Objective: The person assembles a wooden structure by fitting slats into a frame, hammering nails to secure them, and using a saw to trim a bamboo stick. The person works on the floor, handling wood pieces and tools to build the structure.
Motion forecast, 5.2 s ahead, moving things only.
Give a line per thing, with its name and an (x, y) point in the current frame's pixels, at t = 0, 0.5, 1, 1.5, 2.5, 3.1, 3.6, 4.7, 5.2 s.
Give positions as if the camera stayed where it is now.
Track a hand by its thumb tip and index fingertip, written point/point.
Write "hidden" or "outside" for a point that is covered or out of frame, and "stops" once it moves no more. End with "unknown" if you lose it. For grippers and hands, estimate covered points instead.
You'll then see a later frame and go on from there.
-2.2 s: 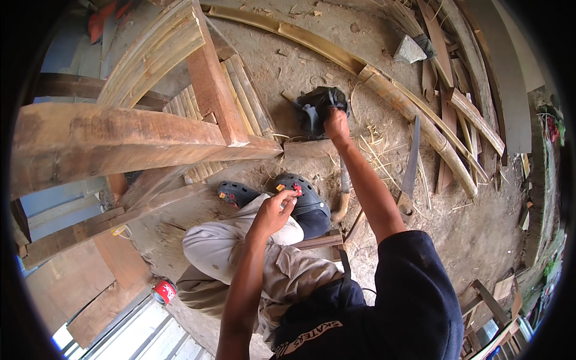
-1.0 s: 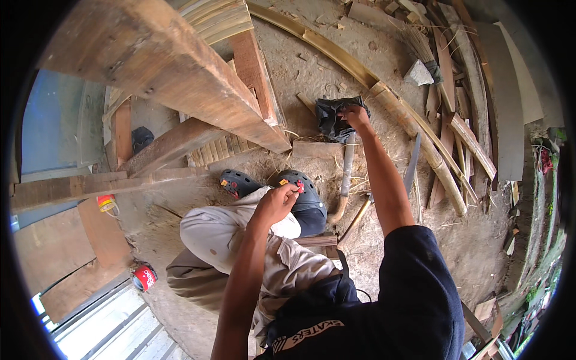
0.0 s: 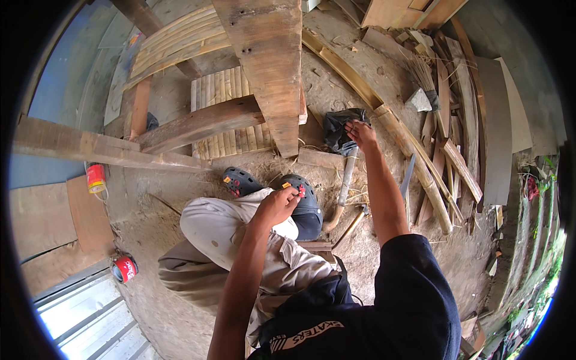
wooden-handled claw hammer: (351, 227) (351, 227) (351, 227) (351, 227) (265, 176) (145, 70) (143, 69) (144, 66) (143, 62)
small metal nail: hidden (293, 163) (328, 190) (319, 208) (145, 201) (171, 199) (184, 181) (150, 83) (132, 88)
left hand: (300, 200)/(296, 194) (298, 176)/(298, 173) (325, 195)/(329, 194) (325, 214)/(326, 213) (156, 215)/(157, 207) (173, 203)/(174, 196) (184, 187)/(186, 181) (148, 94)/(147, 87) (134, 86)/(131, 86)
right hand: (354, 121)/(352, 120) (347, 139)/(342, 135) (337, 185)/(325, 180) (352, 220)/(354, 223) (273, 215)/(274, 210) (160, 78)/(166, 67) (159, 80)/(163, 71) (162, 81)/(168, 73) (156, 76)/(165, 73)

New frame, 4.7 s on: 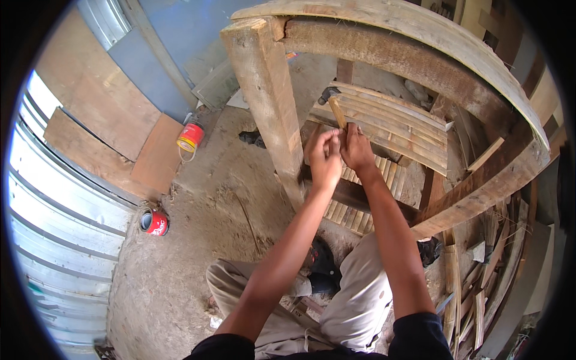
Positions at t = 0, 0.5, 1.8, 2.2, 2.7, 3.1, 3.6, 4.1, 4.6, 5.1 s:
small metal nail: (340, 131) (303, 110) hidden hidden hidden hidden hidden hidden hidden hidden
left hand: (334, 138)/(334, 131) (306, 110)/(303, 108) (310, 118)/(308, 115) (312, 121)/(309, 116) (312, 119)/(309, 117) (313, 118)/(309, 117) (314, 121)/(309, 117) (313, 120)/(311, 117) (330, 135)/(311, 118) (330, 139)/(311, 120)
right hand: (341, 134)/(348, 131) (342, 127)/(348, 130) (336, 129)/(340, 128) (333, 135)/(338, 130) (334, 132)/(338, 128) (333, 132)/(337, 128) (332, 131)/(335, 125) (334, 133)/(337, 127) (341, 133)/(342, 128) (334, 126)/(336, 118)

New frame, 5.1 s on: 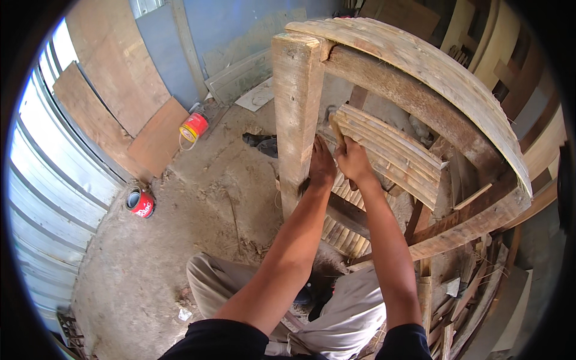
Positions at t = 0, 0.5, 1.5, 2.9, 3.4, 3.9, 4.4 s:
left hand: (332, 158)/(318, 136) (332, 156)/(321, 138) (333, 158)/(319, 137) (248, 233)/(249, 223) (244, 254)/(244, 250) (250, 253)/(251, 250) (260, 224)/(263, 219)

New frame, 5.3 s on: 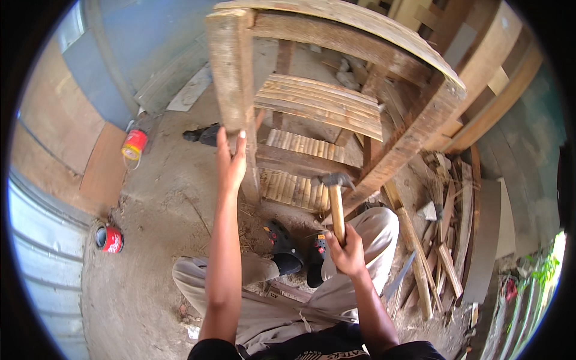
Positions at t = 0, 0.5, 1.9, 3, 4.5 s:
wooden-handled claw hammer: (336, 207) (336, 231) (339, 245) (339, 245) (388, 258)
left hand: (242, 132)/(226, 127) (315, 119)/(311, 106) (332, 85)/(312, 79) (338, 94)/(324, 78) (362, 202)/(339, 171)
right hand: (327, 231)/(332, 230) (326, 254)/(332, 250) (331, 266)/(335, 266) (331, 263)/(334, 267) (357, 234)/(366, 226)

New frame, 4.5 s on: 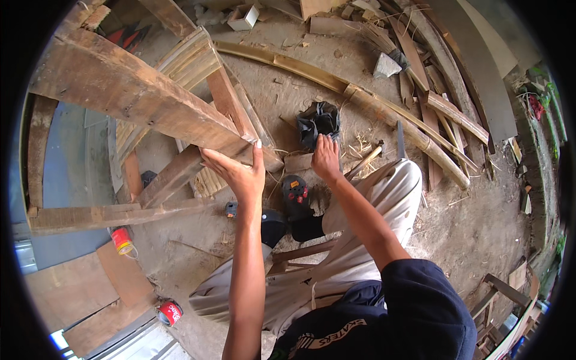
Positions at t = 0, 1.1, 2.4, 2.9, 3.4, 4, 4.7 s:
long thin bamboo strip: (423, 127) (423, 127) (415, 120) (391, 109) (395, 103) (398, 110) (385, 87)
left hand: (261, 146)/(203, 148) (262, 148)/(205, 157) (257, 151)/(197, 165) (260, 152)/(201, 168) (259, 149)/(204, 161) (260, 145)/(203, 168) (263, 147)/(206, 156)
right hand: (317, 152)/(321, 137) (319, 133)/(318, 128) (385, 108)/(393, 105) (391, 107)/(395, 107) (393, 112)/(400, 107) (391, 109)/(394, 107) (369, 86)/(375, 81)

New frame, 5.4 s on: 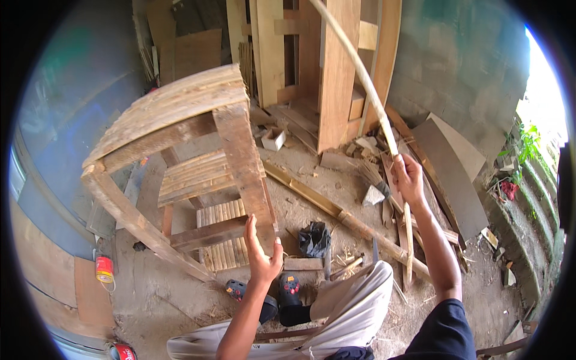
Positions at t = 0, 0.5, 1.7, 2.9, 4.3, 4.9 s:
long thin bamboo strip: (383, 117) (147, 177) (304, 220) (305, 238) (366, 224) (348, 220)
machete with curved wooden handle: (327, 261) (327, 261) (327, 261) (364, 260) (321, 262) (322, 261)
left hand: (276, 239)/(254, 216) (209, 237)/(219, 223) (237, 297)/(230, 307) (277, 287)/(287, 310) (336, 270)/(342, 288) (317, 254)/(326, 278)
right hand: (395, 157)/(389, 165) (141, 203)/(149, 181) (356, 218)/(338, 223) (358, 290)/(359, 292) (344, 281)/(363, 275) (340, 275)/(362, 254)

